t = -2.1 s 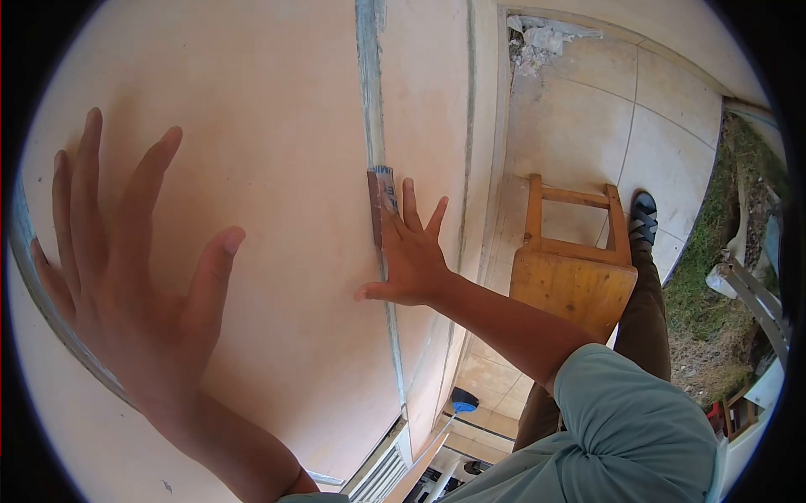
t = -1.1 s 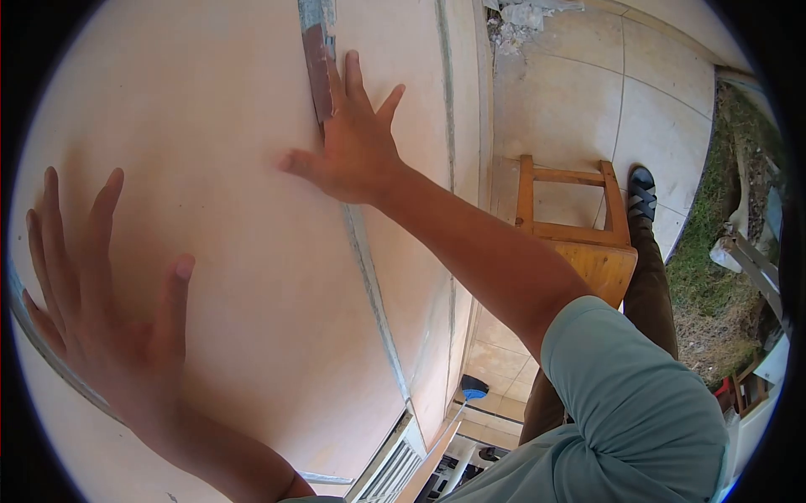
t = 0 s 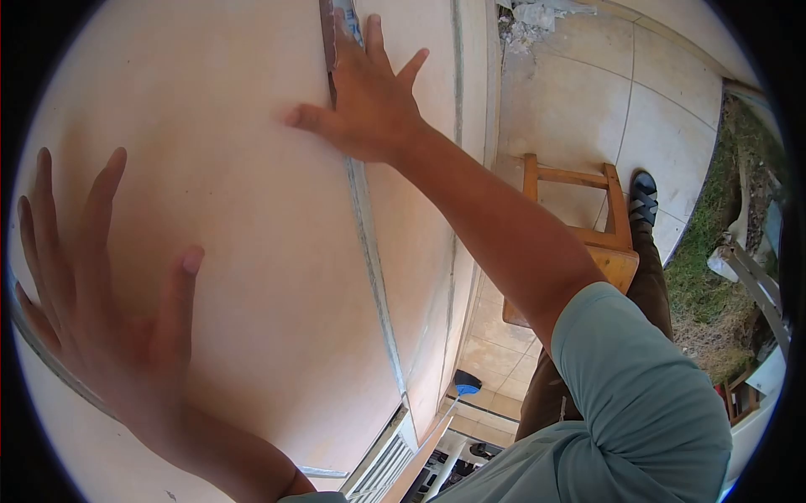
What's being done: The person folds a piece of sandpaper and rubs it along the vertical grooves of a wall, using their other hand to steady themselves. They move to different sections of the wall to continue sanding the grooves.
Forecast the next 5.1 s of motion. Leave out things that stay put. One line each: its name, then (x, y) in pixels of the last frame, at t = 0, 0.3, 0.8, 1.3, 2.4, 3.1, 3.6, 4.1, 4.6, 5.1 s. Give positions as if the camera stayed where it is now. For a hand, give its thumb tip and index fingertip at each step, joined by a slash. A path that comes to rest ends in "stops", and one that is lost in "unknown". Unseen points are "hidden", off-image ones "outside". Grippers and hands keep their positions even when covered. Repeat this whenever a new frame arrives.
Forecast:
folded brown sandpaper: (335, 28) (336, 42) outside outside outside (339, 32) (334, 9) (355, 152) (356, 164) (349, 103)
right hand: (278, 135)/(335, 28) (283, 158)/(338, 42) (266, 94)/outside outside (268, 116)/outside (291, 170)/(334, 46) (281, 153)/(330, 27) (337, 286)/(357, 161) (336, 286)/(354, 171) (332, 172)/(340, 140)

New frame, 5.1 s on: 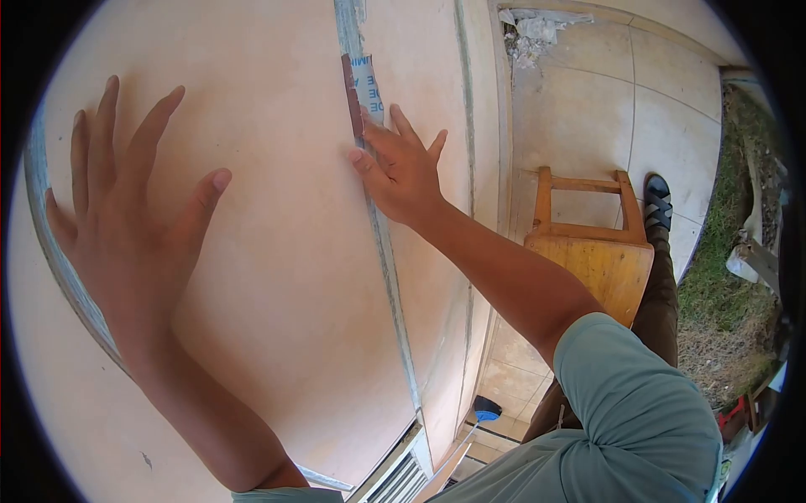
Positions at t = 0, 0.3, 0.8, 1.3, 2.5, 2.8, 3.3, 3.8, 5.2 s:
folded brown sandpaper: (361, 94) (387, 80) (612, 204) (620, 202) (611, 209) (613, 210) (612, 210) (611, 208) (618, 199)
right hand: (346, 151)/(355, 129) (401, 110)/(400, 109) (621, 223)/(623, 224) (622, 220)/(627, 217) (620, 227)/(626, 225) (619, 230)/(624, 227) (619, 227)/(624, 225) (620, 226)/(625, 225) (620, 219)/(624, 215)

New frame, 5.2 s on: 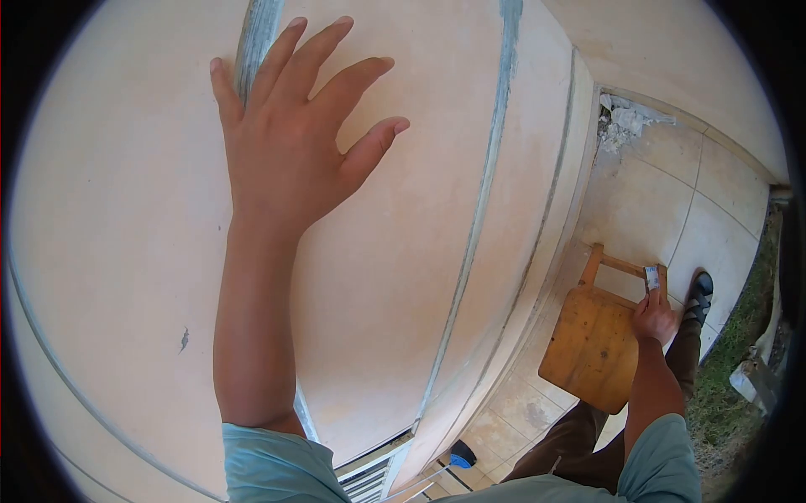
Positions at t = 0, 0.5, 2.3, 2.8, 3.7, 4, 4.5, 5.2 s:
folded brown sandpaper: (652, 279) (649, 281) (509, 101) (504, 104) (495, 149) (474, 245) (472, 252) (501, 124)
left hand: (386, 119)/(379, 72) (376, 87)/(371, 52) unknown
right hand: (649, 295)/(654, 294) (648, 299)/(652, 299) (502, 122)/(510, 118) (455, 155)/(497, 97) (442, 226)/(491, 160) (440, 302)/(473, 230) (436, 306)/(471, 237) (449, 198)/(494, 130)

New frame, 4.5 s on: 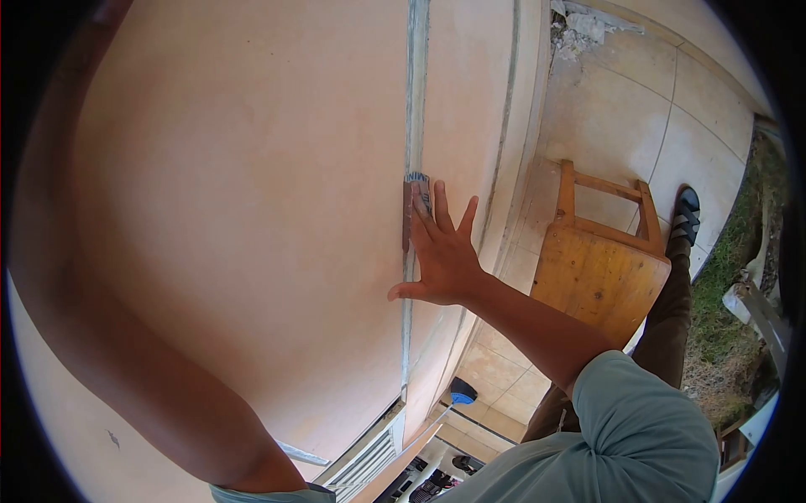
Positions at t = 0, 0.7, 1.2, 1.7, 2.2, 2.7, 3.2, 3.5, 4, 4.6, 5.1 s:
folded brown sandpaper: (414, 205) (423, 21) (422, 3) outside (415, 189) (416, 168) (419, 120) (620, 172) (638, 209) stops
right hand: (381, 287)/(409, 184) (362, 142)/(415, 33) (367, 69)/outside (364, 62)/outside (377, 276)/(411, 169) (375, 257)/(411, 141) (416, 157)/(425, 112) (618, 205)/(618, 182) (641, 229)/(644, 214) stops

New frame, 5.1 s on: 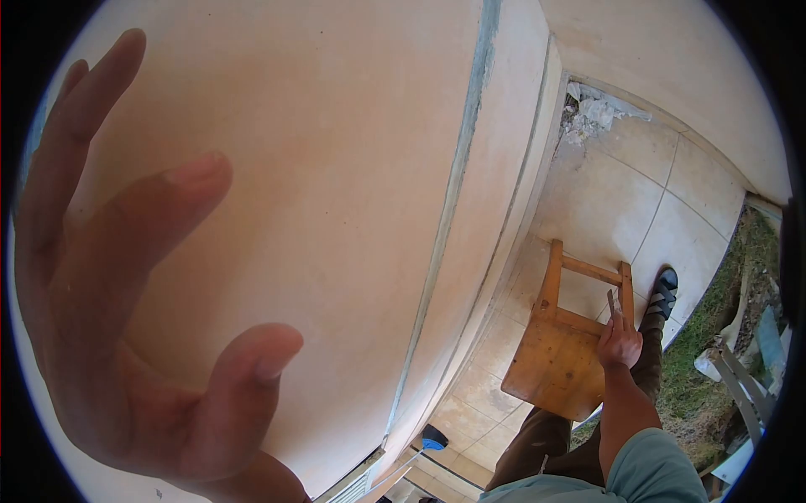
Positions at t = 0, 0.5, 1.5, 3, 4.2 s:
folded brown sandpaper: (613, 306) (614, 305) (610, 307) outside (540, 445)
left hand: (216, 316)/(178, 143) (222, 292)/(181, 147) (200, 248)/(196, 157) outside (544, 459)/(551, 429)
right hand: (614, 323)/(617, 313) (614, 323)/(618, 313) (611, 323)/(615, 315) outside outside

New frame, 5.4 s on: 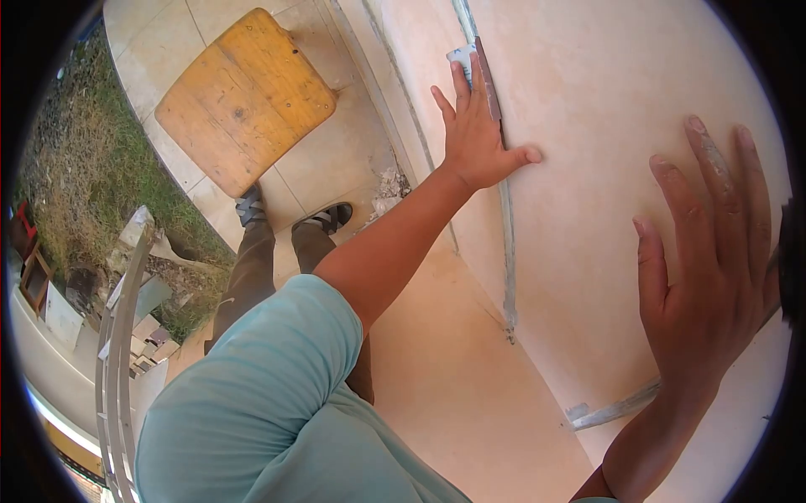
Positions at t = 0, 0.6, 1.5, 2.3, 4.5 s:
folded brown sandpaper: (475, 73) (488, 106) (499, 166) (507, 213) (495, 143)
left hand: (547, 179)/(485, 74) (544, 175)/(507, 100) (531, 243)/(481, 162) (528, 286)/(509, 207) (541, 225)/(495, 139)

